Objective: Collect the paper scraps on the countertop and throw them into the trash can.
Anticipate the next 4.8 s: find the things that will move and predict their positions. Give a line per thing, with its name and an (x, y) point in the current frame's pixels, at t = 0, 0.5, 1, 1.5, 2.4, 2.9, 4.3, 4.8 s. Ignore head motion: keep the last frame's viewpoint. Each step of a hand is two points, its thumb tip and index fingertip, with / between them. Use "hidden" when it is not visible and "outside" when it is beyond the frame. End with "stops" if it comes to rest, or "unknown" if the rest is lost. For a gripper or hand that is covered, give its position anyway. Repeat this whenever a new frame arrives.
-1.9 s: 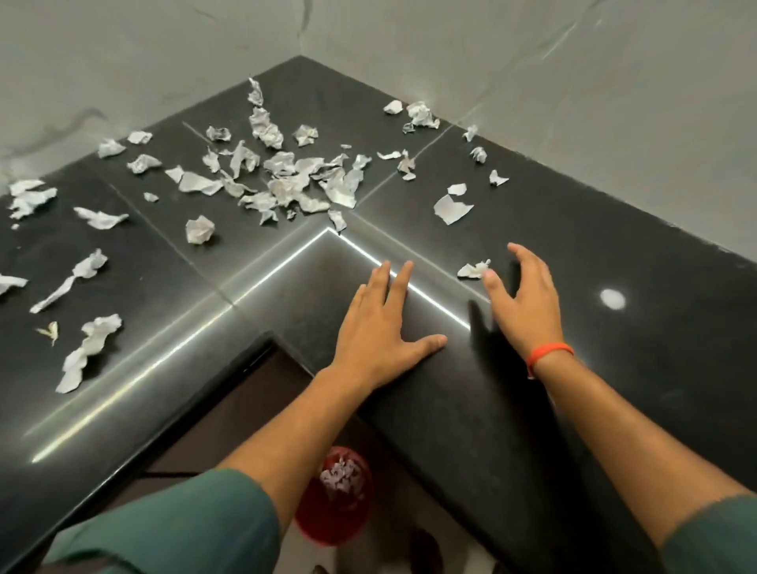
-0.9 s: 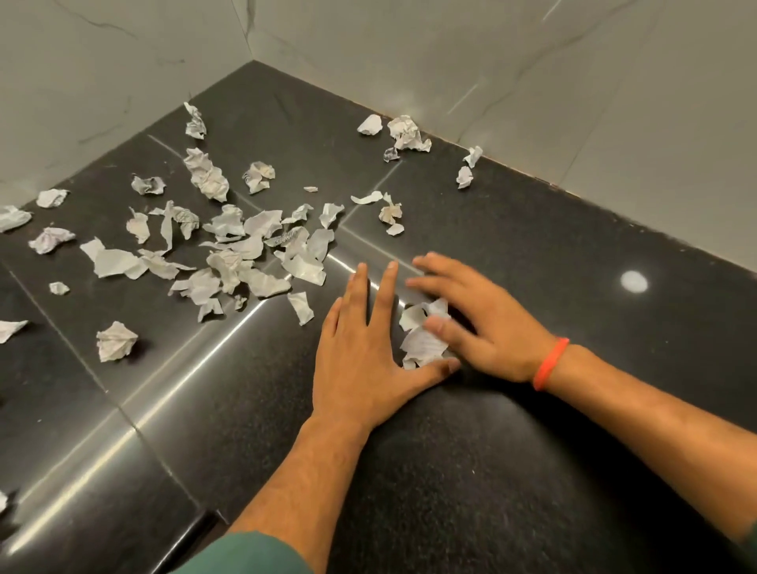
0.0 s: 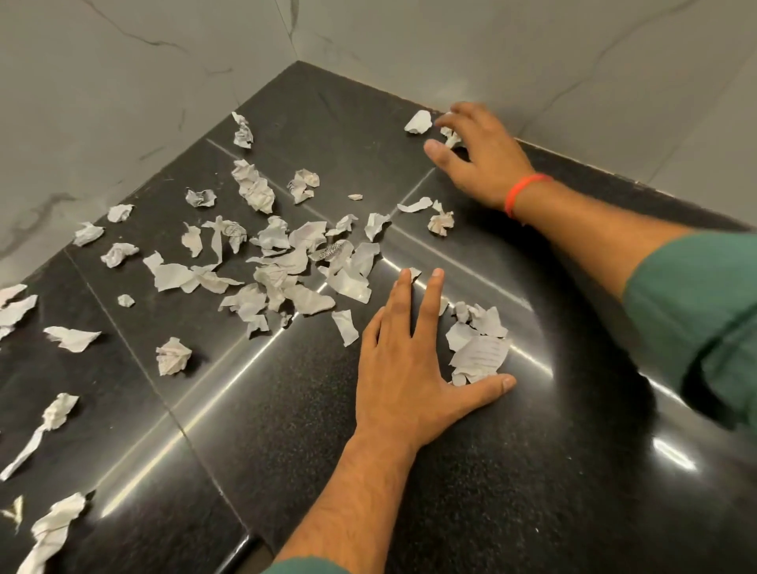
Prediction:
bunch of white paper scraps: (477, 346) (468, 318) (468, 318) (476, 335) (466, 412) (425, 513) hidden outside
left hand: (516, 380)/(437, 264) (514, 373)/(430, 257) (508, 371)/(432, 259) (506, 363)/(419, 259) (486, 441)/(476, 368) (379, 509)/(402, 468) unknown
right hand: (429, 146)/(436, 133) (456, 237)/(440, 256) (387, 144)/(399, 131) (458, 274)/(435, 286) (466, 364)/(457, 357) (433, 476)/(419, 433) unknown

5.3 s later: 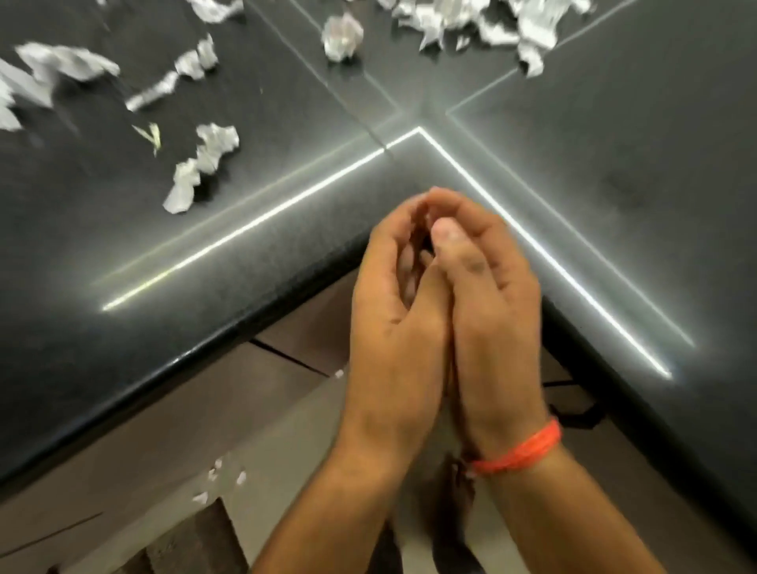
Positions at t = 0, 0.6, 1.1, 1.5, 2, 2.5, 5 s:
bunch of white paper scraps: (199, 163) (199, 163) (199, 163) (173, 46) (266, 78) (276, 75) hidden
left hand: (441, 252)/(441, 210) (411, 123)/(395, 86) (199, 158)/(88, 91) (263, 58)/(234, 1) outside (191, 6)/(224, 8) unknown
right hand: (434, 243)/(418, 219) (431, 129)/(458, 91) (304, 97)/(344, 65) (275, 71)/(311, 41) (270, 86)/(308, 35) (271, 56)/outside unknown

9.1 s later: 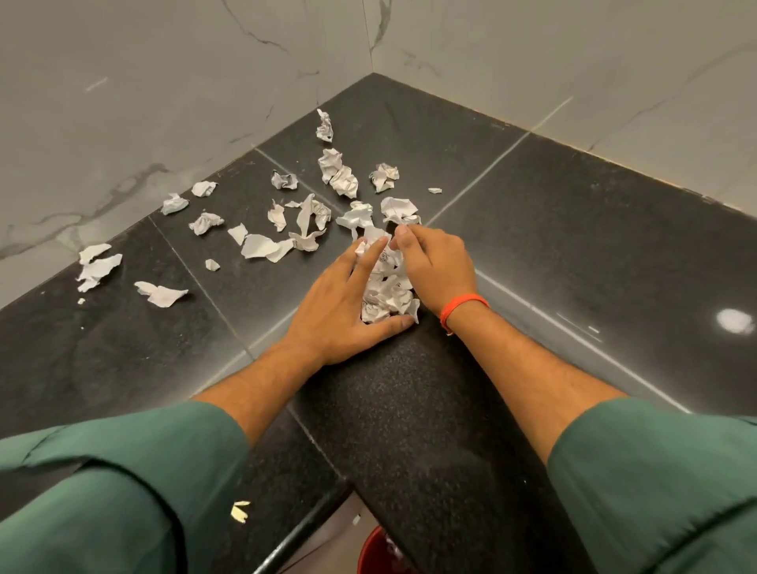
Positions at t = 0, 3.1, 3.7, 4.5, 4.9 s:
bunch of white paper scraps: (388, 211) (388, 211) (388, 211) (399, 206) (418, 218)
left hand: (411, 314)/(380, 235) outside/(367, 566) (288, 483)/(312, 427) (398, 228)/(361, 192) (409, 205)/(410, 194)
right hand: (403, 225)/(400, 255) outside/(409, 565) (347, 457)/(367, 402) (379, 285)/(425, 231) (376, 258)/(432, 201)

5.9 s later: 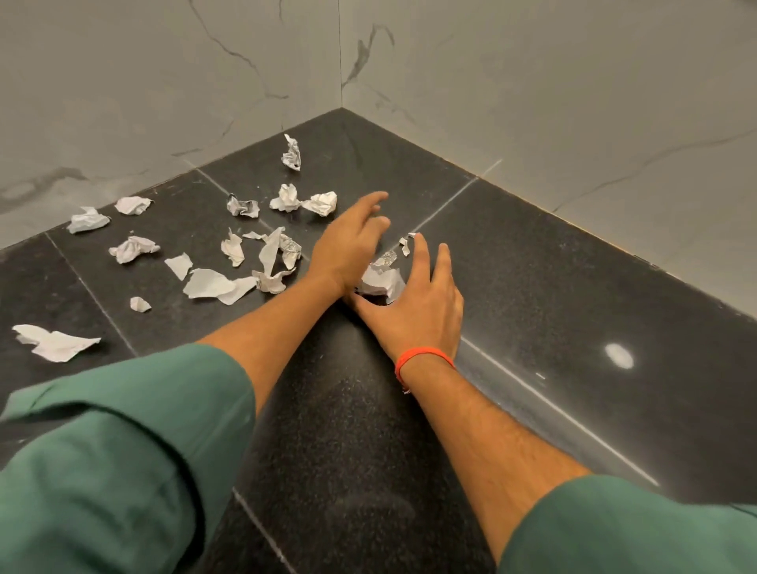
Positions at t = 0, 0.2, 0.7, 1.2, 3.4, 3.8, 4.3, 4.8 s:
left hand: (379, 219)/(386, 197) (407, 243)/(420, 223) (384, 285)/(387, 312) (383, 362)/(403, 353) outside outside (339, 437)/(306, 372) (265, 313)/(199, 263)
right hand: (347, 289)/(423, 231) (348, 290)/(426, 233) (377, 295)/(378, 285) (409, 361)/(388, 347) outside outside (379, 417)/(417, 359) (334, 356)/(385, 301)

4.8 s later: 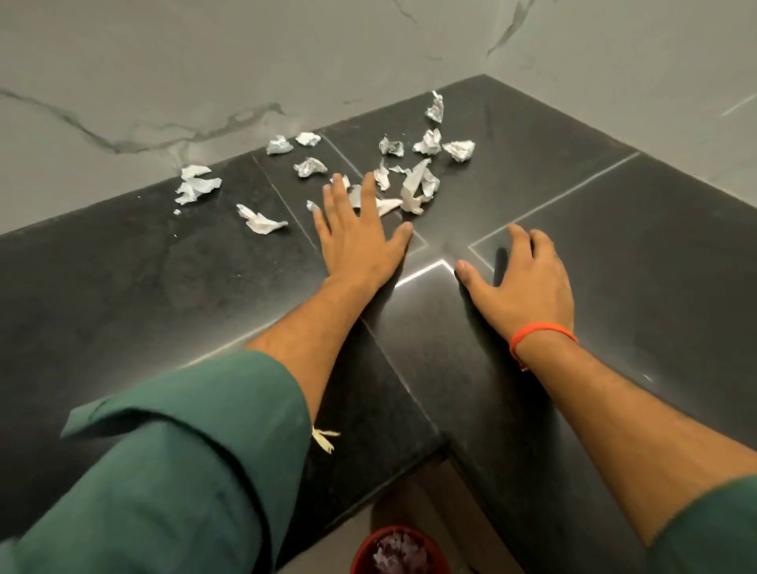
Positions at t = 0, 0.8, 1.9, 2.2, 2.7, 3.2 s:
bunch of white paper scraps: (414, 181) (414, 181) (462, 171) (469, 169) (460, 207) (468, 246)
left hand: (407, 224)/(365, 175) (410, 142)/(384, 118) (454, 108)/(446, 83) (468, 134)/(486, 141) (453, 165)/(471, 161) (456, 197)/(476, 195)
right hand: (462, 263)/(513, 229) (430, 225)/(483, 161) (438, 201)/(500, 147) (455, 179)/(513, 147) (476, 169)/(494, 163) (497, 197)/(479, 220)

